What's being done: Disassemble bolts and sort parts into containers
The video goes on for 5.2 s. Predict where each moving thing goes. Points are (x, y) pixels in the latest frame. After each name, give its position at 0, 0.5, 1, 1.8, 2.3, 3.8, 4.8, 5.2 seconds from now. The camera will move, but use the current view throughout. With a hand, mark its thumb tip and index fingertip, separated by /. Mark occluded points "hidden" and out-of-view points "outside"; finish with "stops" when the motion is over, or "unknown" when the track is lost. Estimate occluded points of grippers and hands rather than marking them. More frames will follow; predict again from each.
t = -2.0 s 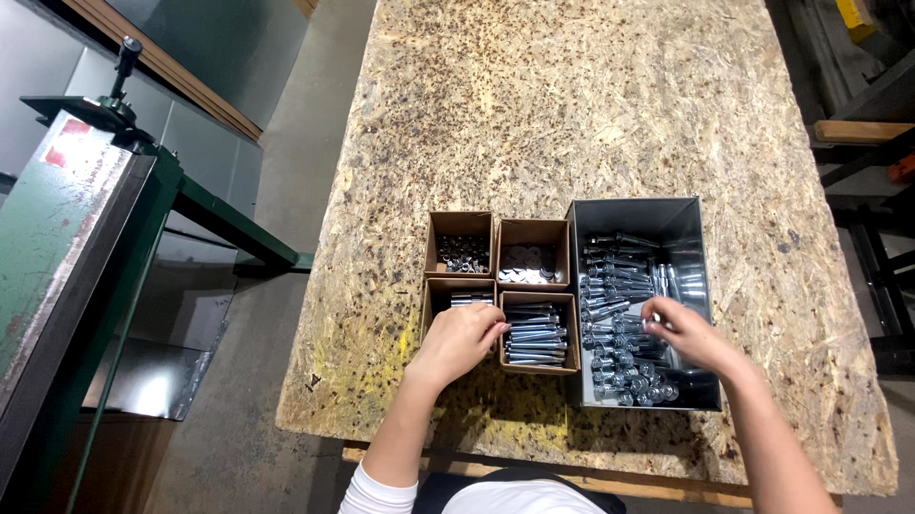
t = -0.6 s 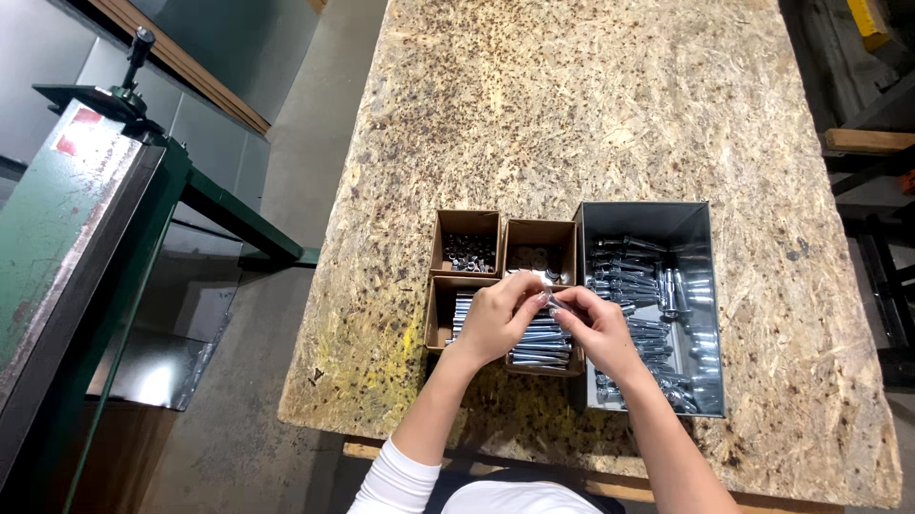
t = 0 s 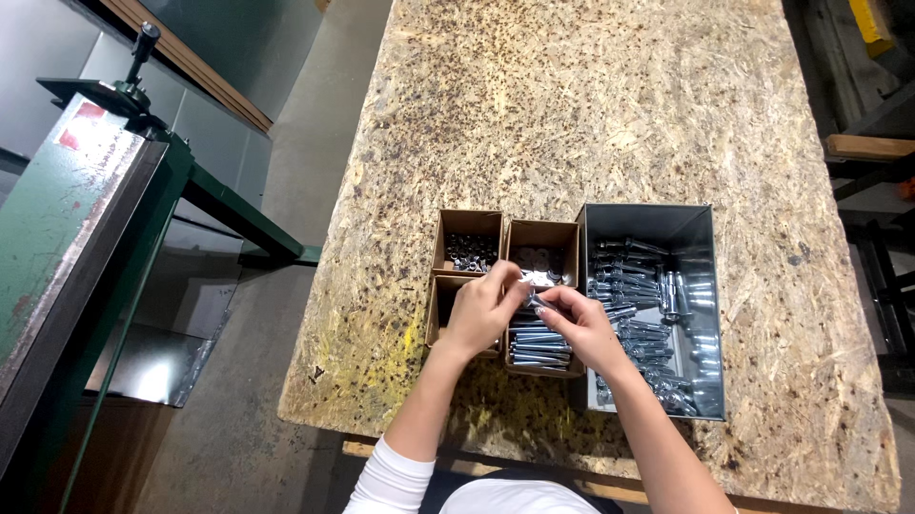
steel anchor bolt: (545, 304) (537, 296) (530, 292) (532, 290) (530, 286) (588, 256) (553, 279) (568, 281)
steel washer: (533, 298) (525, 291) hidden hidden hidden (559, 230) hidden hidden
steel anchor sleeve: hidden hidden hidden hidden hidden (584, 251) (539, 276) hidden
left hand: (528, 288)/(521, 282) (521, 281)/(518, 279) (512, 271)/(503, 301) (516, 261)/(501, 289) (526, 250)/(508, 267) (560, 243)/(560, 229) (531, 273)/(534, 267) (465, 284)/(462, 286)
right hand: (541, 313)/(532, 303) (529, 302)/(521, 296) (522, 301)/(523, 286) (521, 298)/(525, 282) (522, 287)/(522, 280) (592, 260)/(585, 250) (546, 290)/(546, 262) (562, 294)/(560, 272)

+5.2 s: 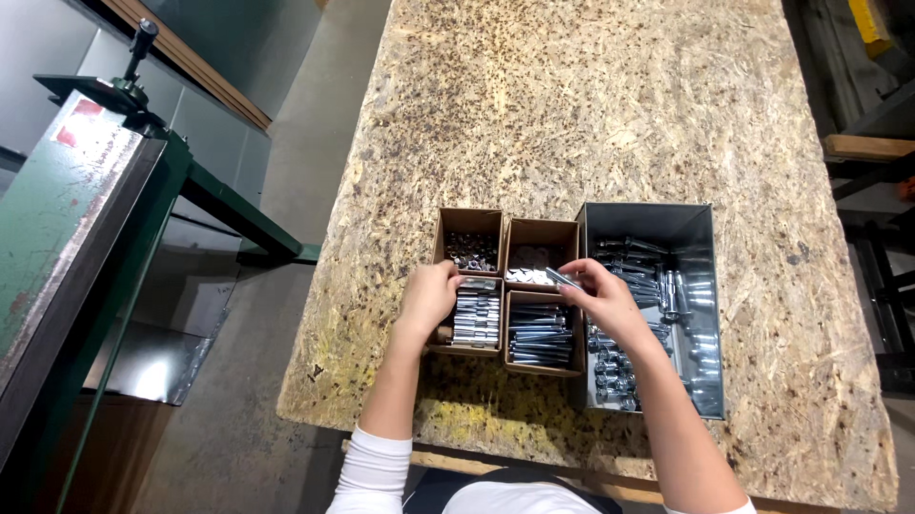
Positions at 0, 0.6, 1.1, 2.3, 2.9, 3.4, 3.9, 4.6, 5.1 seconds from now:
steel anchor bolt: (568, 280) (541, 305) hidden hidden hidden hidden hidden hidden hidden
steel anchor bolt: hidden hidden hidden hidden (648, 325) (571, 304) (557, 313) (541, 299) (541, 304)
steel washer: hidden hidden hidden hidden (644, 322) (564, 301) hidden hidden hidden
left hand: (464, 283)/(462, 285) (470, 286)/(459, 290) (484, 286)/(478, 293) (524, 322)/(526, 326) (522, 315)/(530, 320) (554, 306)/(561, 287) (530, 280)/(525, 335) (523, 297)/(527, 288) (524, 295)/(521, 297)
right hand: (562, 292)/(560, 271) (563, 317)/(551, 312) (555, 337)/(548, 332) (655, 364)/(646, 346) (645, 342)/(640, 321) (565, 315)/(560, 299) (546, 319)/(548, 307) (535, 306)/(535, 297) (533, 313)/(532, 302)

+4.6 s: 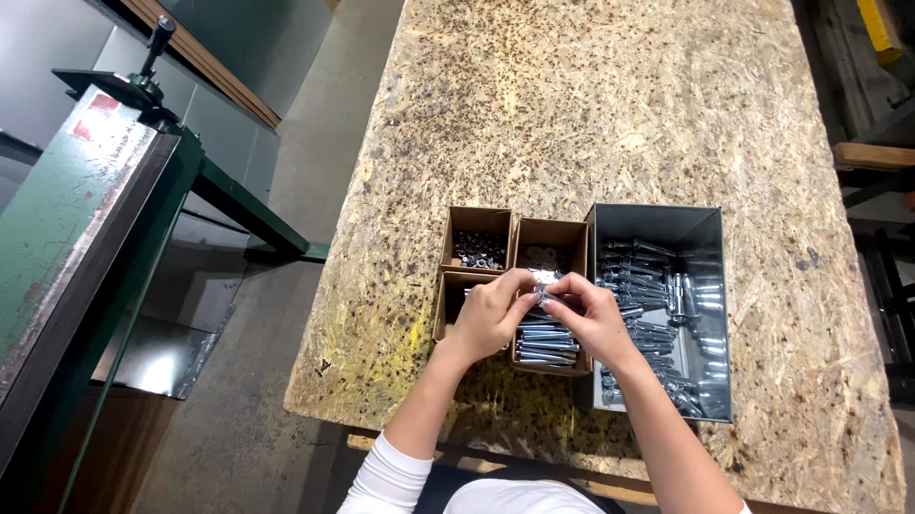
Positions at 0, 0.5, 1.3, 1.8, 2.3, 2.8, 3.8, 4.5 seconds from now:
steel anchor bolt: (550, 297) (550, 302) (544, 291) (546, 289) (566, 283) (582, 281) (613, 267) (592, 278)
steel washer: hidden hidden hidden hidden (549, 278) (568, 273) hidden hidden
left hand: (533, 294)/(537, 286) (534, 293)/(531, 295) (529, 266)/(516, 303) (539, 278)/(529, 277) (490, 233)/(485, 258) (481, 243)/(480, 244) (562, 275)/(558, 264) (578, 261)/(579, 268)
right hand: (544, 304)/(544, 295) (542, 311)/(541, 300) (540, 292)/(538, 289) (540, 297)/(543, 291) (553, 286)/(562, 276) (567, 287)/(580, 275) (606, 274)/(609, 257) (583, 286)/(585, 262)

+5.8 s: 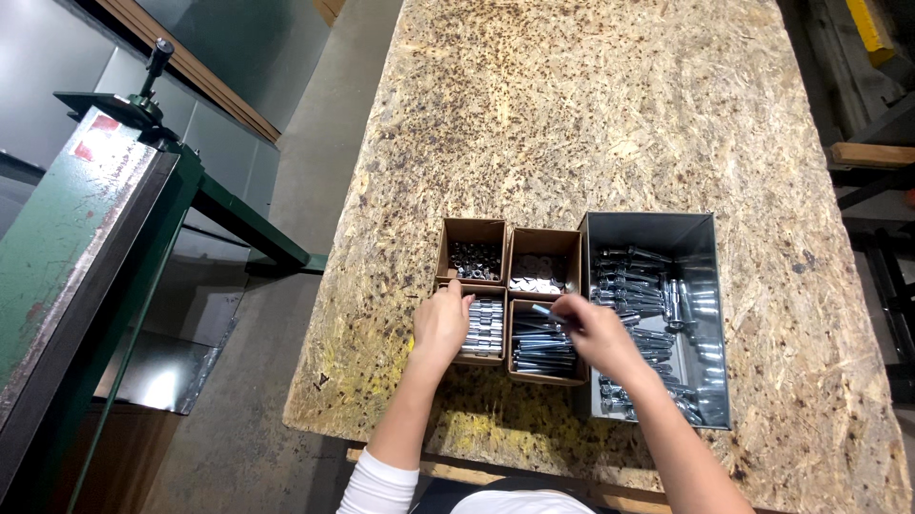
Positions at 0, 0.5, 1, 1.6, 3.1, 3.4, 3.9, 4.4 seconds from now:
left hand: (470, 299)/(458, 300) (502, 312)/(491, 313) (510, 315)/(501, 318) (552, 346)/(559, 349) (561, 300)/(568, 294) (567, 305)/(558, 307) (557, 296)/(539, 315) (556, 313)/(562, 299)
right hand: (565, 333)/(552, 311) (556, 345)/(551, 348) (616, 316)/(589, 308) (643, 357)/(635, 343) (554, 328)/(558, 335) (554, 333)/(562, 340) (550, 338)/(564, 346) (549, 331)/(555, 332)

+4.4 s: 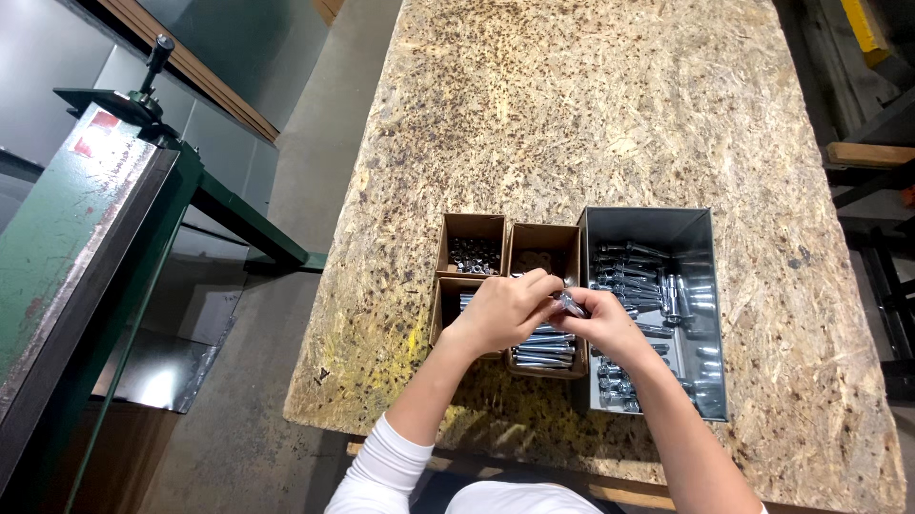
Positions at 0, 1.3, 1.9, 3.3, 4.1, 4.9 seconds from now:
steel anchor bolt: (572, 306) (557, 303) (561, 288) (548, 288) (577, 276) (576, 269)
steel washer: hidden (546, 285) (534, 283) (525, 281) (564, 267) (563, 258)
steel anchor sleeve: hidden (553, 299) (549, 287) (540, 285) (575, 275) (575, 268)
left hand: (556, 303)/(561, 290) (540, 279)/(539, 278) (532, 284)/(535, 275) (524, 256)/(517, 293) (475, 250)/(470, 245) (567, 275)/(579, 245)
right hand: (548, 323)/(554, 323) (559, 315)/(539, 288) (564, 288)/(564, 279) (556, 289)/(549, 280) (587, 278)/(580, 273) (590, 271)/(586, 262)

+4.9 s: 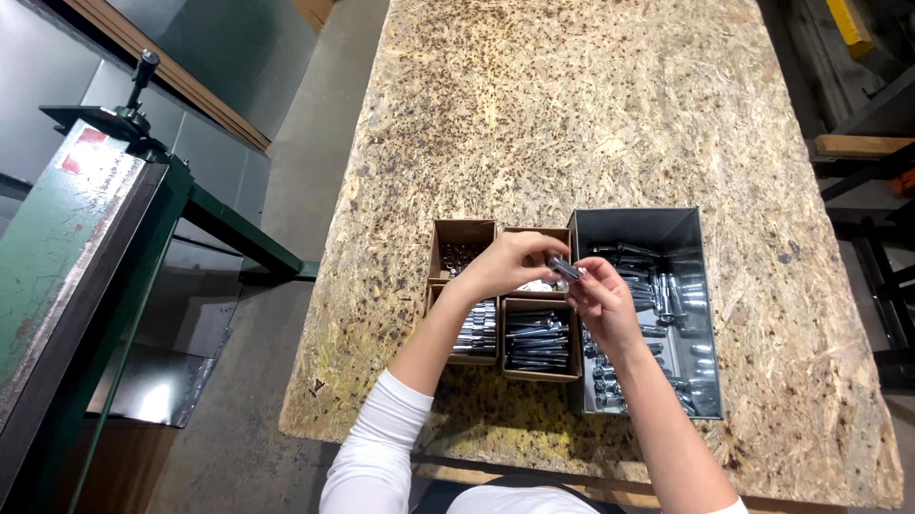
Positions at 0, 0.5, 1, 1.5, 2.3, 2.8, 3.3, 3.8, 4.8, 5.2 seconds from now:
steel anchor bolt: (568, 271) (609, 275) (575, 284) (529, 291) (541, 318) hidden hidden hidden hidden hidden
steel anchor bolt: hidden hidden hidden hidden hidden hidden hidden (636, 340) (563, 305) (556, 312)
steel anchor sleeve: (566, 270) (599, 269) (569, 283) (494, 283) hidden hidden hidden hidden hidden hidden
left hand: (558, 278)/(569, 248) (536, 271)/(537, 266) (563, 289)/(567, 273) (494, 287)/(492, 283) (461, 307)/(451, 304) (479, 318)/(472, 313) (472, 325)/(468, 314) (478, 310)/(482, 304) (550, 296)/(552, 292) (529, 286)/(529, 305)
right hand: (581, 273)/(577, 263) (610, 278)/(610, 263) (585, 279)/(581, 275) (557, 302)/(537, 289) (565, 331)/(556, 317) (556, 338)/(553, 333) (661, 362)/(648, 352) (645, 353)/(645, 349) (562, 308)/(556, 298) (557, 315)/(551, 308)

